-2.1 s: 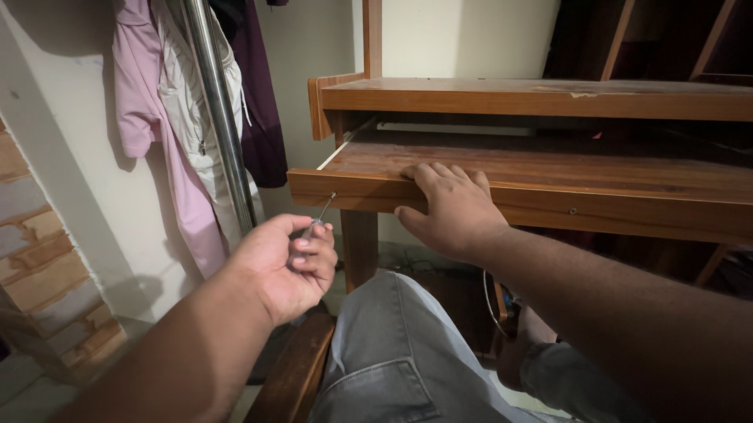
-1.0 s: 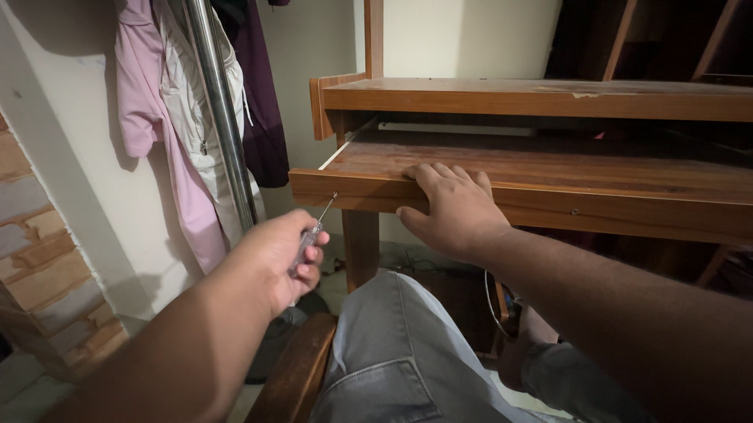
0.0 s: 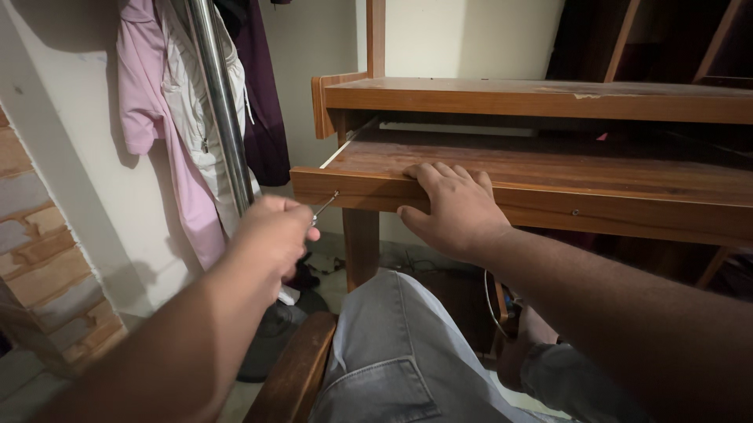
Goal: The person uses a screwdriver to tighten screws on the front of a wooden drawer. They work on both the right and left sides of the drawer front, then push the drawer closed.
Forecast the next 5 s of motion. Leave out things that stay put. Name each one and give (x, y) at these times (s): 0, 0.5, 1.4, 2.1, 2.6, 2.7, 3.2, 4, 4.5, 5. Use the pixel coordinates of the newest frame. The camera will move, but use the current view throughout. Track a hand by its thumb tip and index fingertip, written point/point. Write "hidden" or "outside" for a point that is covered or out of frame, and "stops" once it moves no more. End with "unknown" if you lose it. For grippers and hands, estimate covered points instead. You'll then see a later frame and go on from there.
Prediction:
left hand: (306, 219)/(303, 217) (310, 225)/(316, 229) (308, 216)/(312, 222) (313, 215)/(319, 221) (312, 217)/(314, 224) (312, 220)/(306, 217) (311, 224)/(316, 229) (307, 216)/(311, 226) (315, 219)/(313, 227) (316, 217)/(323, 223)

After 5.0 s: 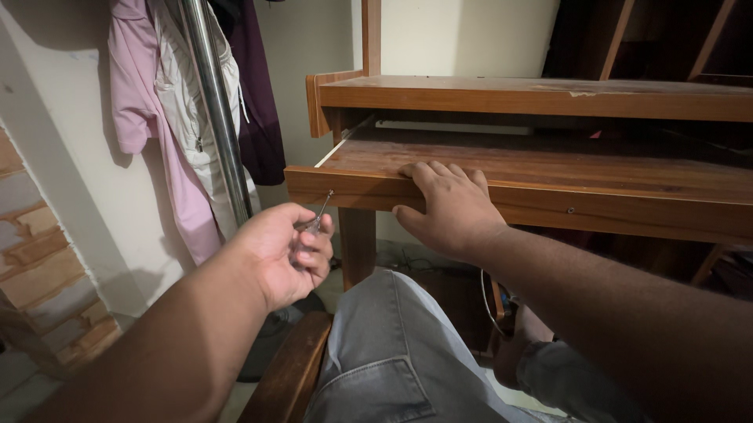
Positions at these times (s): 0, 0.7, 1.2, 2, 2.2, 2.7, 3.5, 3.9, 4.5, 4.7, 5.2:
small clear-handled screwdriver: (311, 229) (305, 231) (313, 217) (306, 231) (308, 217) (302, 230) (303, 230) (314, 212) (307, 224) (314, 218) (305, 229)
left hand: (314, 215)/(320, 221) (310, 217)/(317, 224) (313, 217)/(295, 202) (311, 218)/(310, 221) (314, 213)/(293, 193) (308, 217)/(309, 224) (309, 217)/(311, 227) (310, 212)/(291, 199) (311, 215)/(306, 216) (312, 215)/(306, 213) (313, 215)/(312, 221)

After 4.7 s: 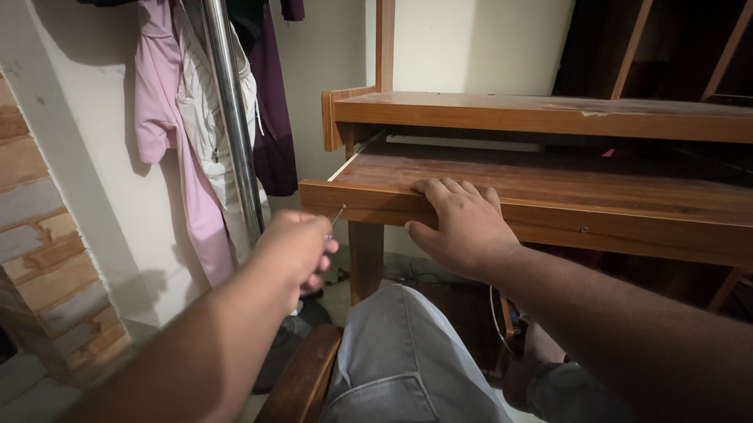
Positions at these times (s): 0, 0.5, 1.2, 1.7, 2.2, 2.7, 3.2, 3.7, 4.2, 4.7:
small clear-handled screwdriver: (326, 233) (317, 243) (320, 245) (323, 248) (319, 246) (315, 243) (322, 227) (312, 242) (328, 234) (327, 235)
left hand: (325, 231)/(319, 228) (325, 230)/(324, 236) (327, 230)/(330, 237) (319, 232)/(327, 236) (323, 231)/(325, 235) (315, 233)/(322, 240) (324, 227)/(309, 213) (321, 230)/(323, 235) (326, 230)/(316, 228) (324, 236)/(324, 229)

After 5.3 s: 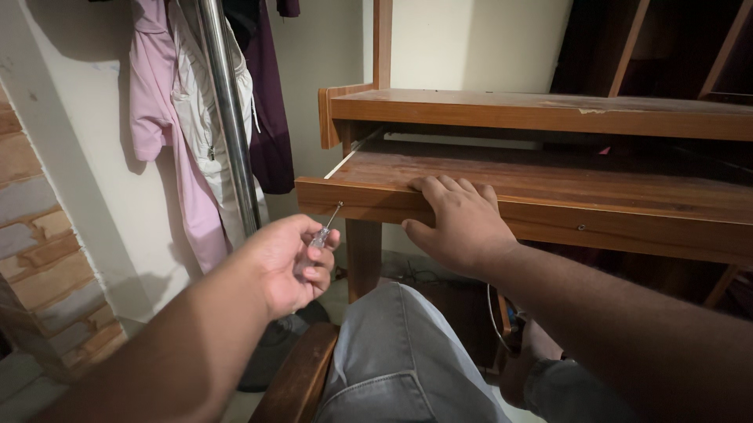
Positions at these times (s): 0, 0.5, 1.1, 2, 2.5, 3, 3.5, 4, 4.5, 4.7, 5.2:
small clear-handled screwdriver: (319, 240) (324, 235) (322, 225) (327, 230) (325, 233) (322, 239) (324, 229) (317, 245) (322, 240) (315, 247) (319, 228)
left hand: (321, 228)/(327, 235) (322, 226)/(318, 227) (322, 229)/(301, 216) (326, 232)/(312, 222) (325, 225)/(321, 230) (322, 228)/(326, 236) (326, 232)/(310, 221) (322, 227)/(325, 236) (320, 229)/(321, 233) (317, 235)/(322, 245) (321, 229)/(309, 216)

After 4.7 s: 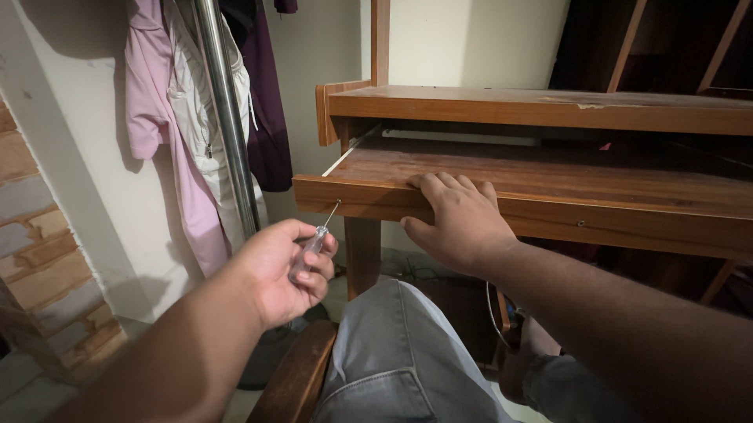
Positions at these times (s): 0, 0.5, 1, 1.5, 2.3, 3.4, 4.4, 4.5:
small clear-handled screwdriver: (314, 242) (318, 223) (317, 235) (324, 233) (323, 225) (319, 235) (315, 242) (315, 243)
left hand: (317, 231)/(322, 240) (320, 225)/(308, 212) (320, 226)/(320, 229) (324, 232)/(305, 210) (321, 230)/(307, 212) (320, 223)/(326, 228) (317, 230)/(320, 239) (317, 232)/(318, 240)

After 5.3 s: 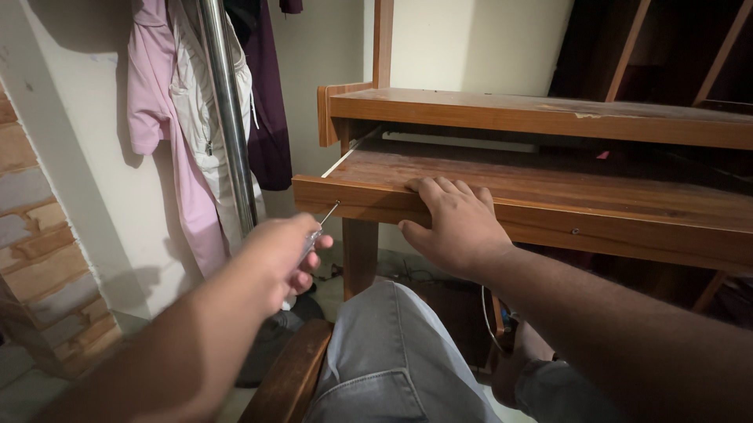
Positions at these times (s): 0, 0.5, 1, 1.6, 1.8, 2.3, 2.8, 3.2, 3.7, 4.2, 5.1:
small clear-handled screwdriver: (312, 239) (309, 237) (317, 233) (322, 222) (315, 237) (315, 235) (310, 235) (313, 234) (320, 238) (320, 234) (327, 218)
left hand: (314, 227)/(313, 228) (317, 226)/(317, 236) (319, 222)/(328, 231) (320, 225)/(305, 214) (321, 221)/(329, 234) (322, 220)/(320, 229) (313, 218)/(323, 227) (321, 218)/(321, 226) (323, 222)/(331, 228) (326, 222)/(323, 228) (321, 224)/(314, 214)

